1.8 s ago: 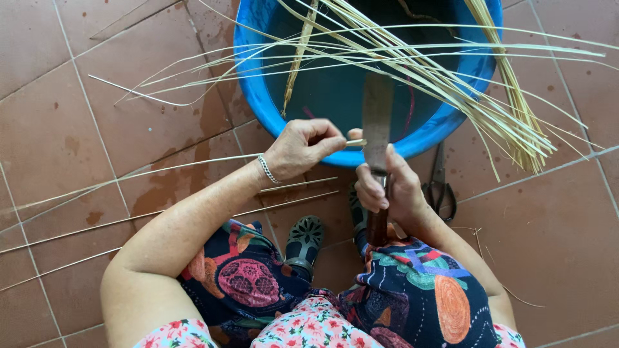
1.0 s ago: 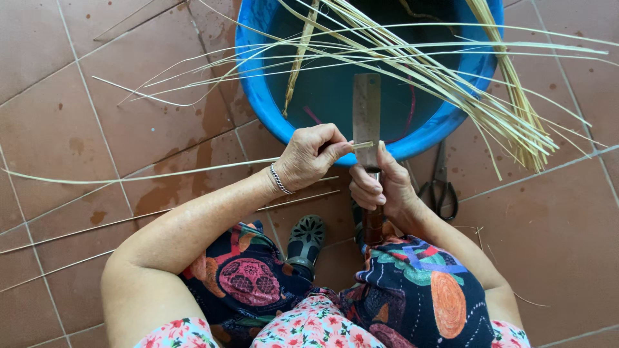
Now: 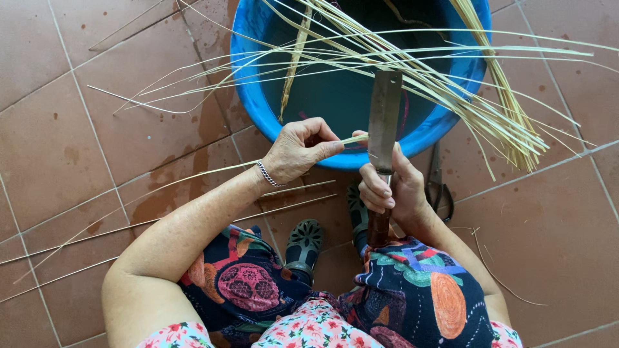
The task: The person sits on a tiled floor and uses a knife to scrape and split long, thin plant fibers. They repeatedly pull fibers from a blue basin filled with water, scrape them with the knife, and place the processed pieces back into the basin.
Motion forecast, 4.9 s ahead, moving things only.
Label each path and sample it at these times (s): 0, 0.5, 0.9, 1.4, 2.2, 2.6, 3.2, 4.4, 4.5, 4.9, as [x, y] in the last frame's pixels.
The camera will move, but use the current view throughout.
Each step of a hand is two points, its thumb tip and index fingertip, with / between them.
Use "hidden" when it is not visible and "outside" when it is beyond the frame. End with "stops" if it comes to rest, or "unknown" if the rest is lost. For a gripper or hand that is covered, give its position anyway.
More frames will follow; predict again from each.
right hand: [399, 140]/[356, 134] [402, 142]/[356, 135] [403, 144]/[358, 134] [395, 145]/[349, 140] [401, 143]/[358, 133] [402, 141]/[362, 132] [402, 141]/[360, 134] [389, 152]/[367, 126] [392, 148]/[364, 127] [404, 141]/[364, 129]

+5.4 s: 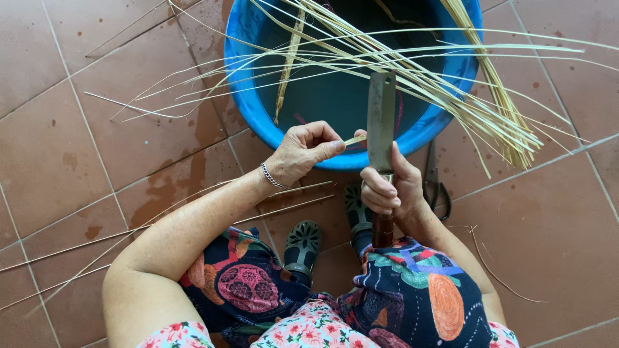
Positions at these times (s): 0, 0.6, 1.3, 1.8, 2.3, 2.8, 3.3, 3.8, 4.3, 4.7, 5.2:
wooden-handled knife: [381, 159] [381, 159] [368, 164] [363, 164] [368, 160] [375, 156] [370, 151] [360, 159] [373, 152] [391, 135] [439, 118]
long thin fiber strip: [208, 188] [207, 187] [203, 176] [205, 186] [207, 191] [217, 170] [218, 173] [211, 177] [250, 202] [236, 195] [251, 169]
left hand: [341, 147]/[340, 148] [341, 147]/[338, 148] [342, 147]/[333, 150] [342, 149]/[333, 153] [342, 152]/[342, 148] [338, 153]/[337, 151] [338, 148]/[339, 135] [354, 151]/[363, 139] [337, 139]/[336, 131] [282, 109]/[279, 103] [141, 66]/[150, 70]
right hand: [398, 141]/[359, 134] [399, 142]/[358, 133] [384, 146]/[346, 144] [379, 147]/[343, 146] [387, 140]/[349, 143] [396, 141]/[351, 141] [389, 136]/[352, 136] [374, 142]/[351, 151] [388, 126]/[363, 138] [411, 115]/[382, 118] [466, 102]/[429, 93]

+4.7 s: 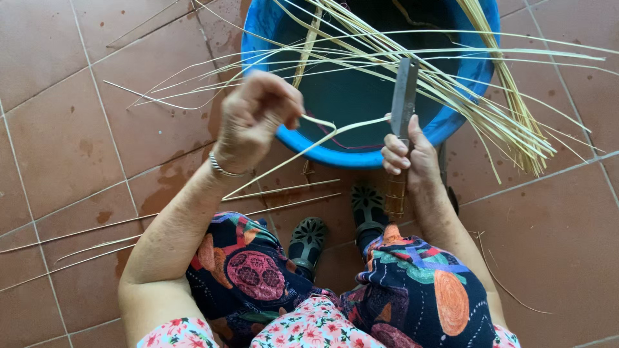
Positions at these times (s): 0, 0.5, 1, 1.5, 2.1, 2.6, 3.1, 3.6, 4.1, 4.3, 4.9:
wooden-handled knife: [399, 135] [449, 120] [363, 148] [353, 152] [423, 122] [362, 148] [378, 133] [372, 250] [351, 334] [361, 304] [383, 232]
long thin fiber strip: [242, 188] [258, 162] [309, 156] [345, 127] [341, 101] [338, 129] [351, 111] [342, 248] [357, 338] [326, 295] [379, 341]
left hand: [292, 103]/[290, 97] [157, 53]/[165, 58] [310, 79]/[303, 68] [363, 119]/[357, 113] [189, 47]/[208, 56] [289, 75]/[300, 72] [346, 115]/[344, 100] [299, 234]/[303, 225] [255, 306]/[263, 292] [282, 265]/[278, 244] [233, 296]/[241, 272]
right hand: [420, 116]/[391, 118] [477, 105]/[440, 94] [372, 123]/[346, 127] [358, 127]/[346, 140] [444, 97]/[407, 105] [370, 120]/[343, 124] [398, 113]/[361, 112] [398, 241]/[352, 235] [376, 327]/[325, 323] [381, 300]/[323, 298] [356, 325]/[308, 315]

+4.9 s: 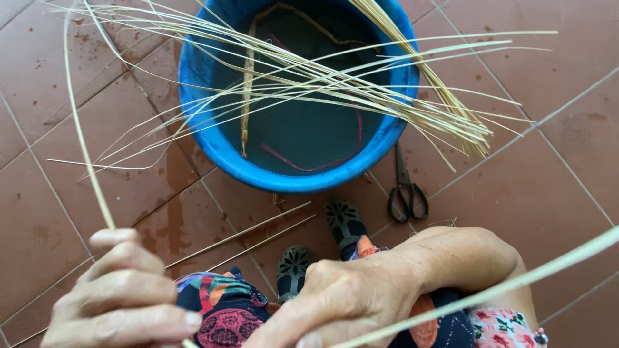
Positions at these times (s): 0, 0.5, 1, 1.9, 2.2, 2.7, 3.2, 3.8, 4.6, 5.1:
wooden-handled knife: [325, 238] [333, 193] [340, 135] [386, 102] [394, 94] [413, 84] [358, 116] [316, 162] [312, 167] [312, 168]
long thin fiber strip: [339, 344] [257, 229] [210, 170] [218, 147] [221, 142] [225, 139] [249, 131] [290, 142] [289, 145] [292, 148]
left hand: [187, 343]/[190, 316] [236, 249]/[241, 232] [205, 168]/[206, 183] [217, 150]/[217, 146] [218, 147]/[220, 144] [219, 143]/[220, 141] [255, 131]/[258, 135] [290, 142]/[287, 150] [285, 145]/[281, 151] [285, 151]/[282, 156]
right hand: [310, 335]/[266, 340] [352, 183]/[314, 203] [353, 112]/[316, 116] [398, 79]/[368, 79] [404, 74]/[376, 75] [423, 64]/[401, 67] [368, 93]/[334, 99] [319, 136]/[299, 145] [314, 140]/[294, 147] [315, 140]/[291, 153]

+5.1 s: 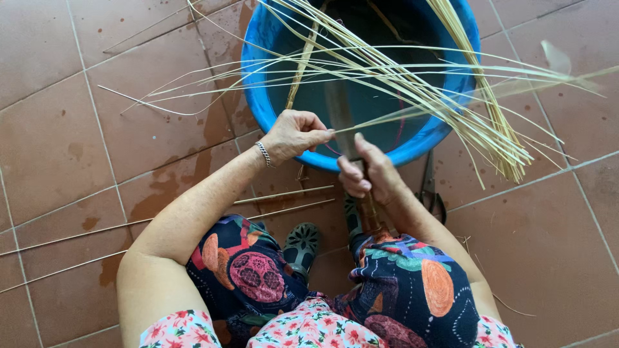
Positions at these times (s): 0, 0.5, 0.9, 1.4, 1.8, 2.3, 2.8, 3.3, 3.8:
wooden-handled knife: [352, 157] [353, 152] [348, 161] [336, 174] [318, 198] [332, 201] [352, 204] [397, 148] [381, 105]
long thin fiber strip: [343, 130] [341, 124] [353, 126] [360, 111] [337, 65] [244, 84] [290, 144] stops
left hand: [328, 134]/[324, 138] [320, 130]/[310, 138] [327, 121]/[322, 95] [358, 115]/[356, 115] [358, 64]/[358, 65] [225, 81]/[223, 81] [319, 106]/[324, 72] [323, 81]/[320, 70] [342, 93]/[338, 94]
right hand: [363, 131]/[335, 137] [362, 129]/[331, 126] [348, 135]/[327, 139] [328, 143]/[316, 155] [303, 187]/[294, 182] [321, 192]/[312, 192] [344, 197]/[338, 192] [388, 143]/[372, 140] [362, 104]/[360, 98]

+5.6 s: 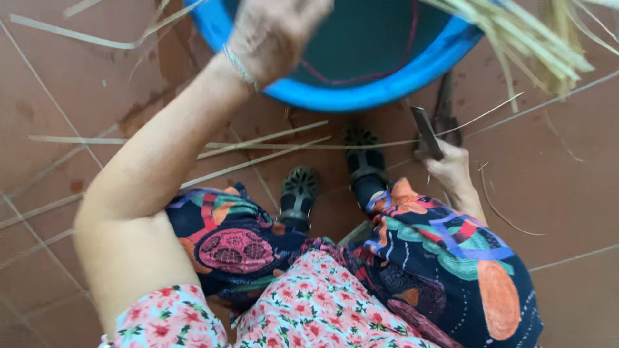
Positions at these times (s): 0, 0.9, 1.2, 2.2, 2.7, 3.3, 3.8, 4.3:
wooden-handled knife: [433, 145] outside outside [486, 171] [521, 195] stops
bundle of pale fiber strips: [464, 5] outside outside outside [268, 14] [319, 108] [313, 133] [310, 134]
left hand: [293, 31]/[306, 18] outside outside outside [288, 25]/[244, 5] [285, 136]/[271, 71] [403, 95]/[401, 20] [376, 92]/[375, 86]
right hand: [420, 152]/[423, 140] [510, 13]/[509, 18] outside [469, 173]/[502, 156] [455, 128]/[463, 113] outside [310, 112]/[289, 97] [299, 98]/[286, 91]

